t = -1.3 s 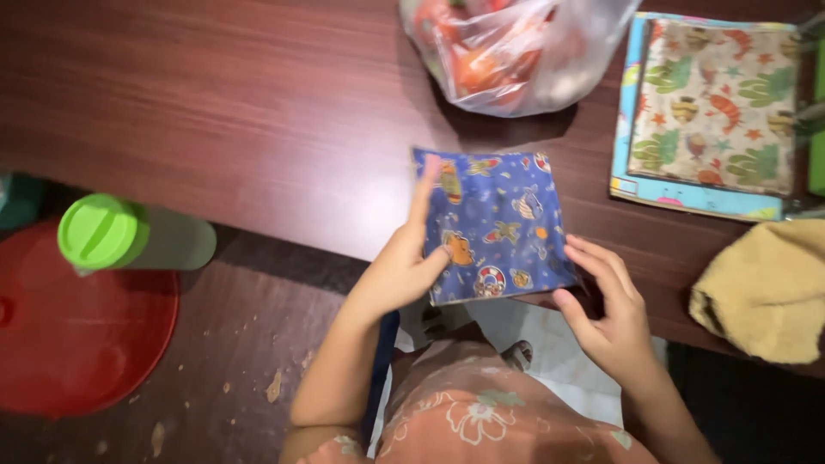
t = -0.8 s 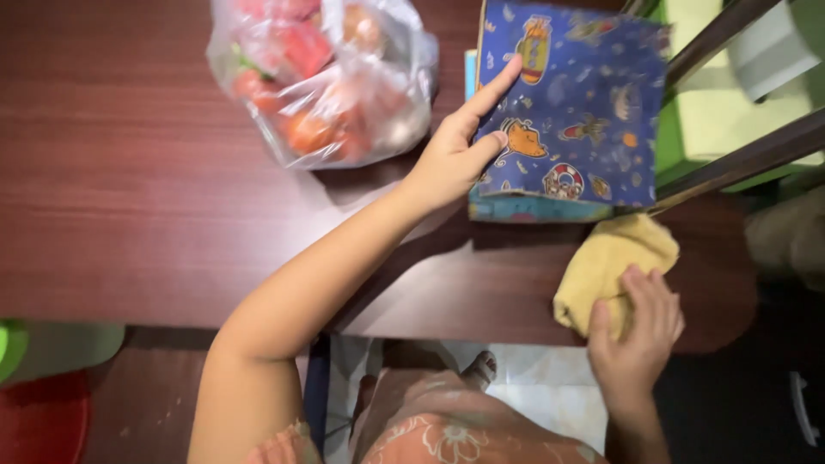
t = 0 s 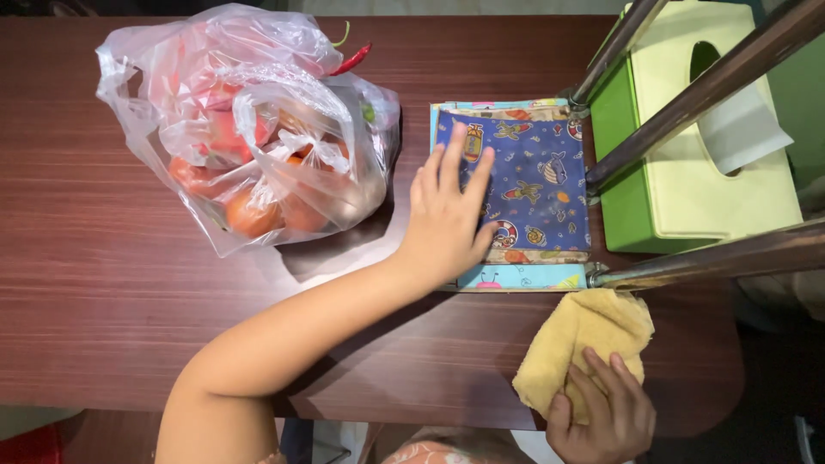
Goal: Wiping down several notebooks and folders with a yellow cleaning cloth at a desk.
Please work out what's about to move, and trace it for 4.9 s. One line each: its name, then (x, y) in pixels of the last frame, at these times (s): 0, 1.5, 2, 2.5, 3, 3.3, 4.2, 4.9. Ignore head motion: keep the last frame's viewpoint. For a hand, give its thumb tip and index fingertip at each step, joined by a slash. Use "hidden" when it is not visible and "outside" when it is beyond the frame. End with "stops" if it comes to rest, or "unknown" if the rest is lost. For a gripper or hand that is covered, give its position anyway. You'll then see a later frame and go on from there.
blue cartoon-patterned notebook: (514, 182) (470, 168) stops
yellow cleaning cloth: (583, 348) (117, 315) (125, 315) (125, 315) (125, 315) (125, 315) (144, 299) (185, 463)
left hand: (494, 229)/(486, 151) (130, 334)/(90, 308) (270, 354)/(202, 303) (436, 378)/(410, 307) (601, 410)/(584, 328) outside (173, 320)/(155, 317) (226, 444)/(232, 417)
right hand: (562, 387)/(572, 367) (371, 395)/(359, 370) (421, 358)/(416, 350) (519, 358)/(543, 322) (682, 415)/(700, 398) (713, 432)/(721, 414) (400, 415)/(392, 409) (266, 456)/(258, 385)

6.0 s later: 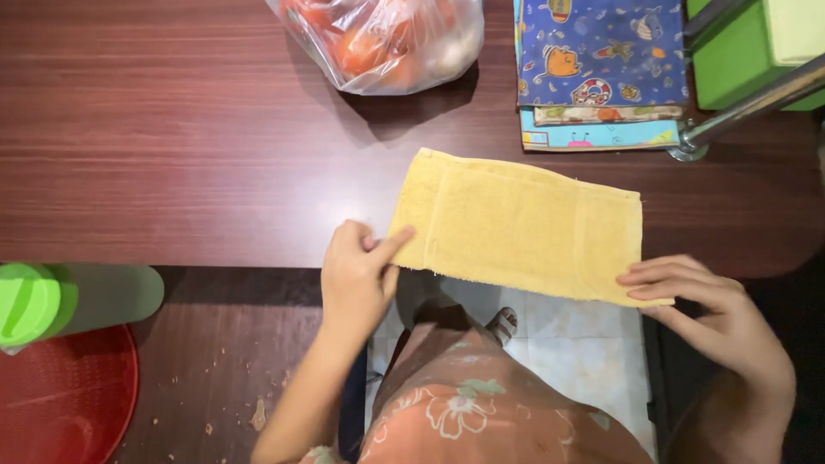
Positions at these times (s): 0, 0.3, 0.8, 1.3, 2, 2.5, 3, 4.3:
yellow cleaning cloth: (522, 227) (514, 229) (534, 231) (628, 257) (567, 274) (594, 277) (800, 299) (646, 174)
left hand: (394, 266)/(410, 232) (398, 245)/(409, 219) (506, 273)/(479, 214) (578, 313)/(596, 245) (510, 264)/(471, 214) (544, 269)/(508, 216) (730, 264)/(770, 197) (580, 204)/(600, 142)
right hand: (645, 310)/(633, 297) (626, 276)/(600, 255) (528, 284)/(532, 270) (604, 305)/(649, 294) (602, 230)/(626, 177) (716, 222)/(761, 178) (787, 342)/outside (663, 191)/(681, 176)

